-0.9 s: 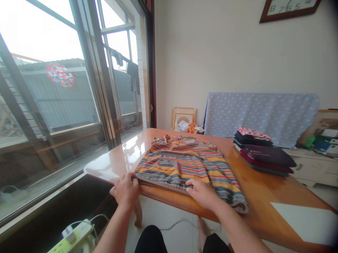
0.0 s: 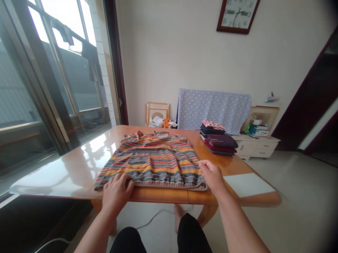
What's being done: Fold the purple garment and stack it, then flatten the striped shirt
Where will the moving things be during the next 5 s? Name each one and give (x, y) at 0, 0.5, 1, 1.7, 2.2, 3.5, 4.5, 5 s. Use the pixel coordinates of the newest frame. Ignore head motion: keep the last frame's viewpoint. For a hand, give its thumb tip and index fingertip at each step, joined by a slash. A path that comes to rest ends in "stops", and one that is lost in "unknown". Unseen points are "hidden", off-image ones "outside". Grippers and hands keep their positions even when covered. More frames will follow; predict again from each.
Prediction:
multicolored striped shirt: (154, 159) (155, 158) (155, 158) (155, 158) (155, 159) (157, 153) (145, 149) (147, 157)
left hand: (132, 180)/(131, 179) (132, 179)/(131, 179) (131, 179)/(131, 178) (131, 180)/(131, 179) (131, 180)/(131, 179) (140, 149)/(137, 153) stops
right hand: (201, 164)/(198, 166) (211, 187)/(208, 187) (204, 177)/(207, 183) (205, 180)/(206, 184) (204, 180)/(206, 184) (183, 155)/(184, 157) unknown

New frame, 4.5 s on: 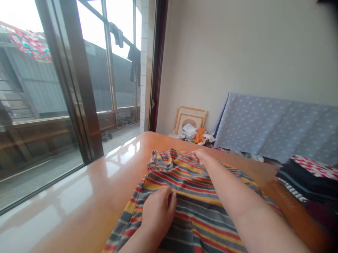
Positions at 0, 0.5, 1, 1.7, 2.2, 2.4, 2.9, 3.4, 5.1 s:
multicolored striped shirt: (190, 204) (185, 206) (185, 205) (184, 209) (187, 207) (186, 203) (189, 217) (199, 222) (210, 252)
left hand: (175, 195)/(171, 203) (175, 197)/(172, 204) (174, 200)/(170, 198) (173, 200)/(170, 199) (173, 200)/(169, 198) (174, 201)/(170, 198) (176, 201)/(170, 197) (177, 200)/(170, 197) (117, 220)/(107, 222)

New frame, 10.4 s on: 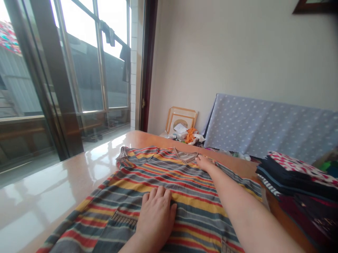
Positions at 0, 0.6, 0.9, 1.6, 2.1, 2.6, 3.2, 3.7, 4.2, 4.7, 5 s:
multicolored striped shirt: (173, 204) (173, 206) (173, 207) (170, 208) (172, 206) (172, 206) (175, 207) (175, 213) (191, 216) (200, 226) (199, 230)
left hand: (173, 205)/(173, 201) (174, 205)/(172, 202) (175, 205)/(172, 201) (182, 210)/(173, 202) (184, 211)/(176, 196) (190, 223)/(178, 195) (192, 226)/(178, 196) (189, 223)/(177, 196) (192, 221)/(180, 195) (198, 226)/(189, 205) (213, 237)/(201, 218)
right hand: (197, 158)/(197, 158) (181, 154)/(180, 155) (173, 155)/(174, 153) (192, 148)/(190, 150) (201, 161)/(205, 159) (215, 164)/(219, 164) (234, 183)/(232, 187) (246, 239)/(237, 216) outside/(263, 247) outside outside

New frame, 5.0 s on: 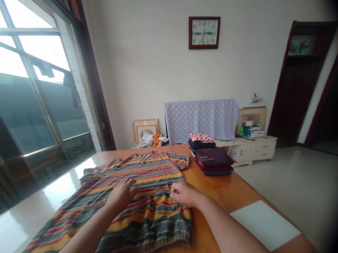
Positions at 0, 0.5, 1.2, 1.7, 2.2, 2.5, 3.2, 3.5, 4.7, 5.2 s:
multicolored striped shirt: (133, 188) (134, 191) (133, 194) (130, 199) (134, 199) (135, 198) (137, 196) (137, 196) (137, 196) (133, 192)
left hand: (138, 187)/(138, 184) outside/(181, 236) (187, 246)/(187, 243) (116, 225)/(110, 240) (111, 243)/outside (112, 244)/outside (93, 238)/(89, 248) (72, 247)/outside (67, 204)/(69, 208) (85, 176)/(86, 179)
right hand: (174, 195)/(174, 197) (180, 178)/(180, 181) (178, 178)/(179, 182) (163, 222)/(164, 224) outside/(164, 252) outside (162, 235)/(159, 232) (163, 228)/(160, 226) (118, 193)/(121, 197) (125, 189)/(128, 184)

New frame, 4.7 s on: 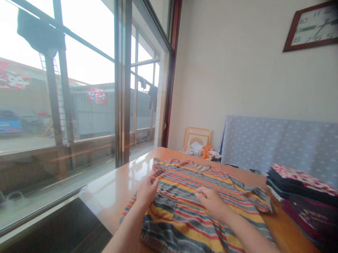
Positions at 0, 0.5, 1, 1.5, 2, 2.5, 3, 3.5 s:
left hand: (157, 180)/(156, 183) (162, 163)/(162, 165) (176, 164)/(174, 164) (176, 162)/(173, 162) (165, 161)/(163, 162) (165, 160)/(164, 160) (176, 183)/(174, 182) (179, 189)/(177, 185)
right hand: (197, 195)/(196, 199) (191, 191)/(192, 186) (191, 189)/(192, 184) (191, 188)/(192, 184) (192, 190)/(192, 184) (192, 190)/(192, 185) (191, 189)/(192, 184) (196, 182)/(196, 179)

